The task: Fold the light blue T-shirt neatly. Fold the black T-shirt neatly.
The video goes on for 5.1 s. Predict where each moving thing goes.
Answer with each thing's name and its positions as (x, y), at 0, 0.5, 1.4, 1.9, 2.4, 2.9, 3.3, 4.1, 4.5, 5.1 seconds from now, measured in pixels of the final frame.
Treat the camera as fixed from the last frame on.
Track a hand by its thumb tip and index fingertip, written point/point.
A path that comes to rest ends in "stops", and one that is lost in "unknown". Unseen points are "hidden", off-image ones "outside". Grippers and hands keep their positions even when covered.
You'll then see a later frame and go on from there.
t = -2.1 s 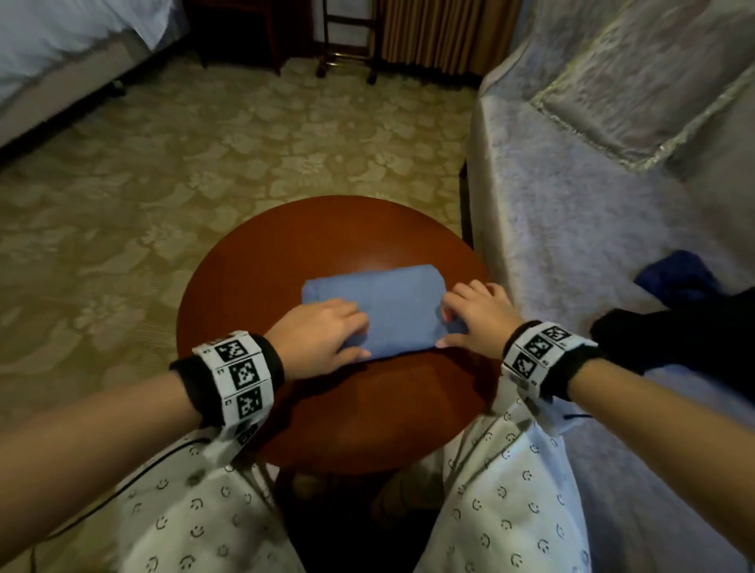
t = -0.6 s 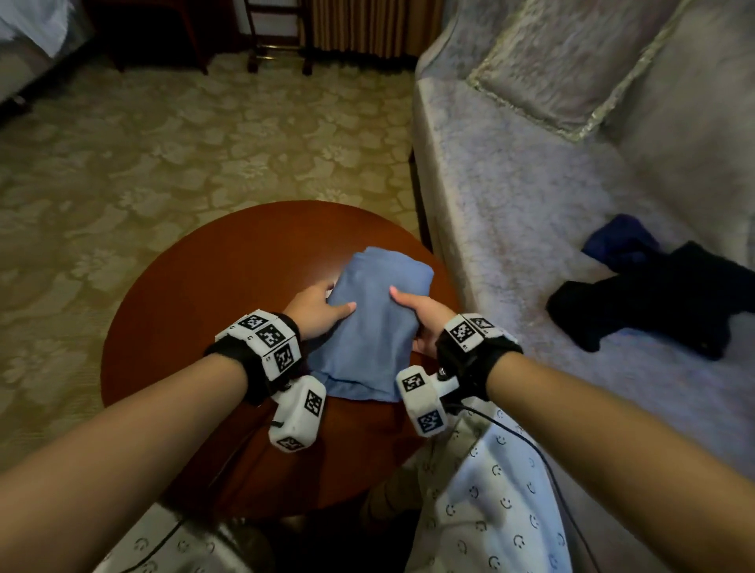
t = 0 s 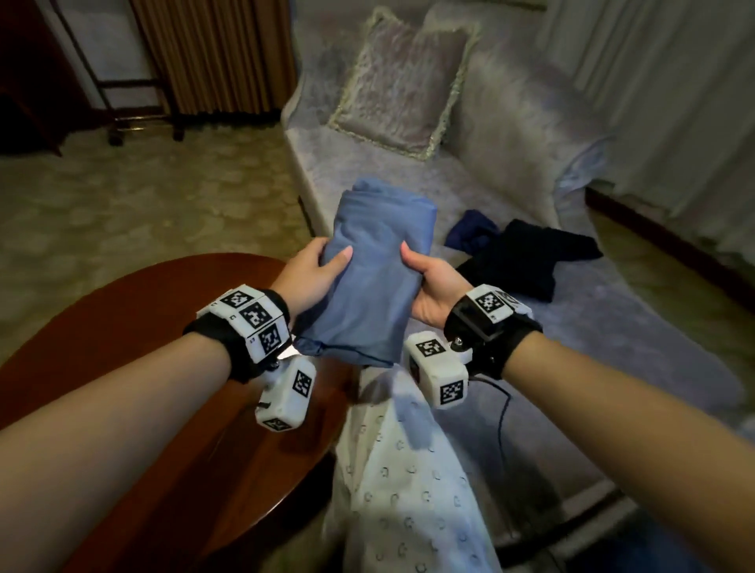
light blue T-shirt: (372, 274) (644, 365) (672, 569) (664, 572) (664, 572) hidden hidden hidden hidden hidden
black T-shirt: (521, 258) (521, 258) (521, 258) (521, 258) (521, 258) (511, 259) (519, 236) (360, 233) (180, 281) (28, 314)
left hand: (358, 245)/(349, 248) (661, 351)/(653, 352) (684, 567)/(698, 520) (657, 302)/(663, 305) (414, 270)/(420, 270) (388, 287)/(394, 286) (401, 269)/(400, 259) (322, 147)/(339, 142) (16, 167)/(32, 152) outside
right hand: (401, 246)/(374, 250) outside/(722, 363) outside outside unknown

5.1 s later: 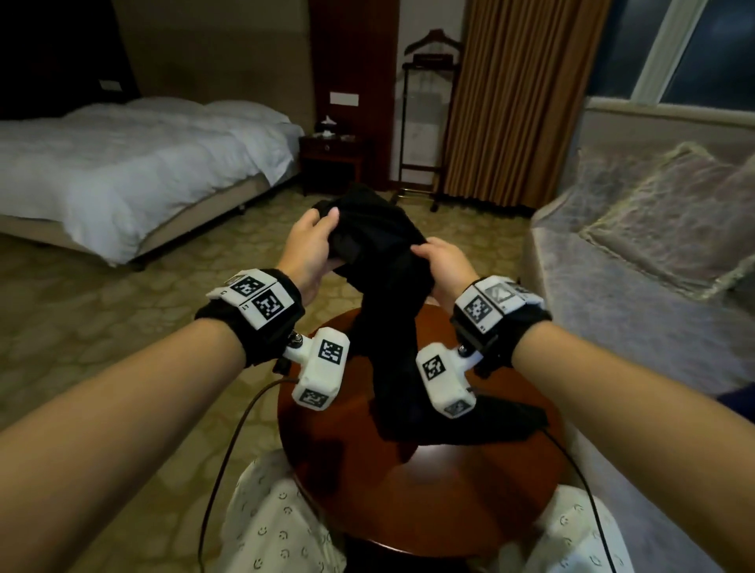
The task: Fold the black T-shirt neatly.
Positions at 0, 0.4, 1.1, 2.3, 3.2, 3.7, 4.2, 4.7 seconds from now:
black T-shirt: (389, 313) (447, 340) (494, 307) (431, 234) (508, 267) (486, 252) (508, 298) (452, 384)
left hand: (335, 208)/(347, 207) (319, 337)/(312, 342) (450, 288)/(462, 268) (318, 46)/(354, 24) (455, 220)/(459, 171) (331, 21)/(349, 9) (421, 3)/outside (414, 341)/(405, 312)
right hand: (407, 254)/(404, 258) (481, 234)/(472, 239) (539, 154)/(524, 169) (540, 86)/(502, 123) (529, 19)/outside (645, 15)/(658, 5) (683, 25)/(713, 43) (478, 349)/(485, 332)

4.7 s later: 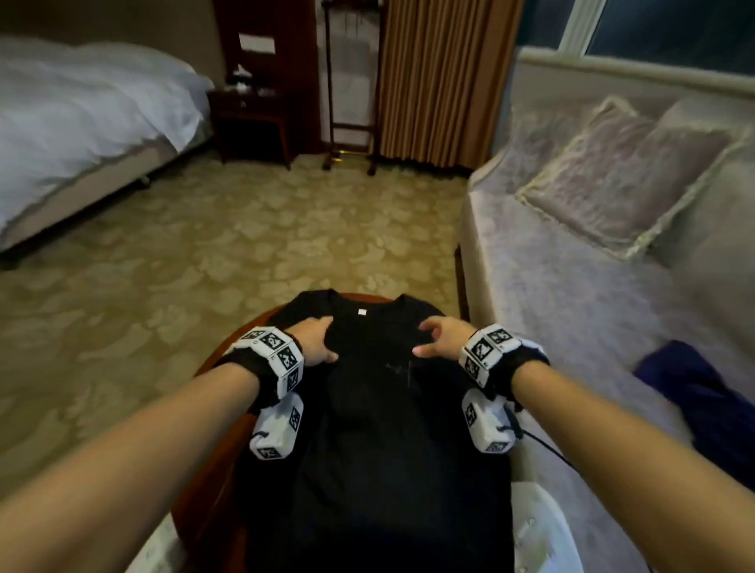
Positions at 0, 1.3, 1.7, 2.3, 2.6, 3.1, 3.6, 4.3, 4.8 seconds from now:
black T-shirt: (375, 425) (351, 403) (352, 417) (291, 427) (305, 446) (352, 459) (362, 474) (354, 460) (385, 455)
left hand: (339, 349)/(328, 311) (252, 479)/(265, 442) (223, 505)/(248, 442) (235, 402)/(226, 416) (227, 495)/(233, 511) (308, 452)/(307, 413) (377, 428)/(369, 365) (355, 426)/(352, 359) (404, 387)/(384, 355)
right hand: (413, 351)/(422, 327) (295, 461)/(309, 445) (269, 504)/(268, 488) (315, 424)/(294, 378) (400, 447)/(375, 450) (388, 467)/(392, 424) (487, 367)/(507, 383) (478, 357)/(502, 382) (515, 326)/(518, 334)

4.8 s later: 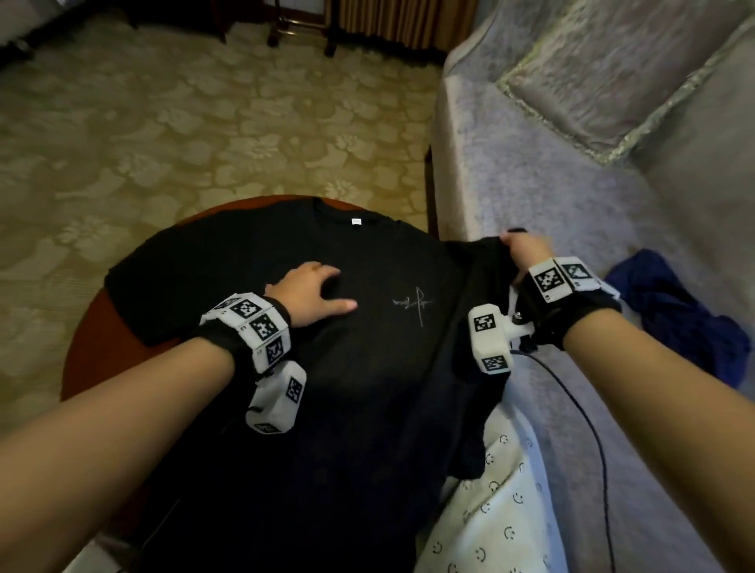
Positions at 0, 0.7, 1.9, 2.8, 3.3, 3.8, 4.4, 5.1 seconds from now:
black T-shirt: (342, 378) (273, 390) (262, 389) (296, 379) (340, 351) (333, 371) (321, 391) (326, 417)
left hand: (363, 306)/(340, 271) (158, 241)/(165, 270) (125, 285)/(147, 245) (223, 310)/(228, 310) (253, 249)/(264, 246) (297, 363)/(313, 339) (305, 402)/(267, 345) (264, 398)/(284, 366)
right hand: (493, 235)/(494, 244) (196, 276)/(225, 278) (210, 233)/(202, 227) (299, 311)/(297, 255) (342, 240)/(357, 239) (373, 317)/(384, 304) (339, 472)/(344, 429) (381, 439)/(381, 420)

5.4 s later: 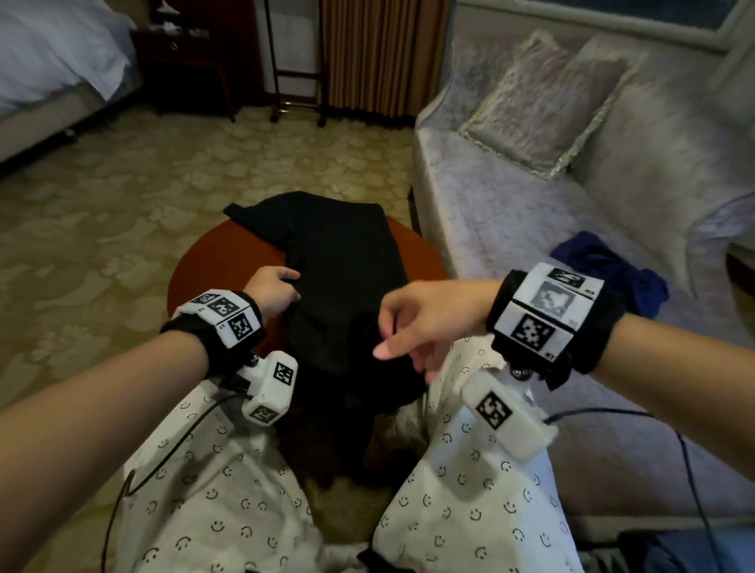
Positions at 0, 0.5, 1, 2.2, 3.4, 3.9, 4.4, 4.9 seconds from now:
black T-shirt: (344, 301) (341, 317) (340, 337) (347, 329) (351, 291) (349, 313) (352, 342) (352, 335)
left hand: (295, 294)/(298, 272) (305, 310)/(289, 275) (313, 308)/(300, 314) (285, 235)/(271, 228) (302, 194)/(299, 183) (289, 235)/(296, 220) (303, 263)/(308, 261) (305, 251)/(303, 247)
right hand: (374, 353)/(385, 343) (367, 289)/(372, 287) (359, 309)/(373, 315) (338, 276)/(346, 242) (374, 186)/(373, 177) (396, 239)/(392, 233) (390, 258)/(380, 256) (365, 243)/(363, 239)

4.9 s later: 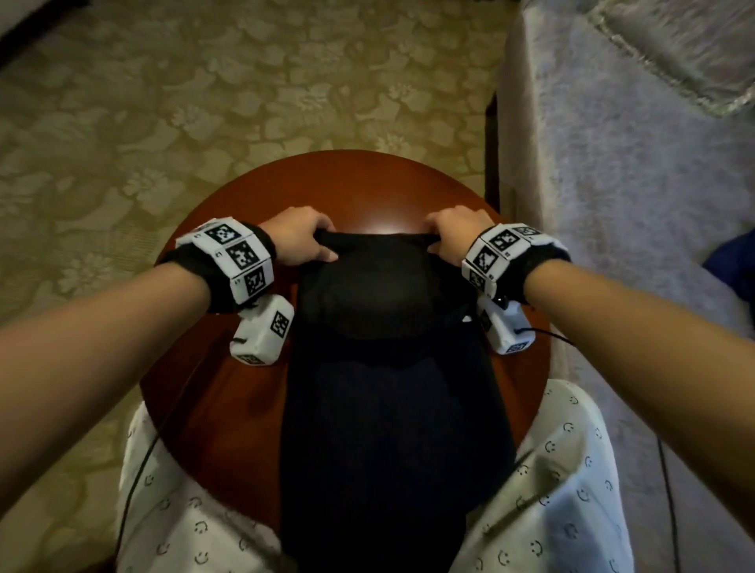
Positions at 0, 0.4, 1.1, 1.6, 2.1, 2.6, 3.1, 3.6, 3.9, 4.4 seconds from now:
black T-shirt: (392, 384) (379, 316) (370, 349) (375, 348) (386, 344) (395, 346) (383, 353) (378, 415) (378, 387) (376, 321)
left hand: (336, 251)/(336, 239) (319, 140)/(318, 120) (325, 305)/(328, 276) (389, 309)/(389, 257) (384, 314)/(387, 258) (384, 309)/(387, 255) (388, 460)/(406, 416) (372, 420)/(360, 408) (363, 323)/(370, 268) (330, 220)/(328, 181)
right hand: (429, 240)/(426, 229) (440, 127)/(446, 116) (438, 295)/(431, 294) (423, 351)/(444, 356) (499, 375)/(519, 377) (514, 398)/(558, 406) (540, 388)/(537, 396) (436, 384)/(453, 363) (411, 312)/(410, 250) (416, 229)/(411, 197)

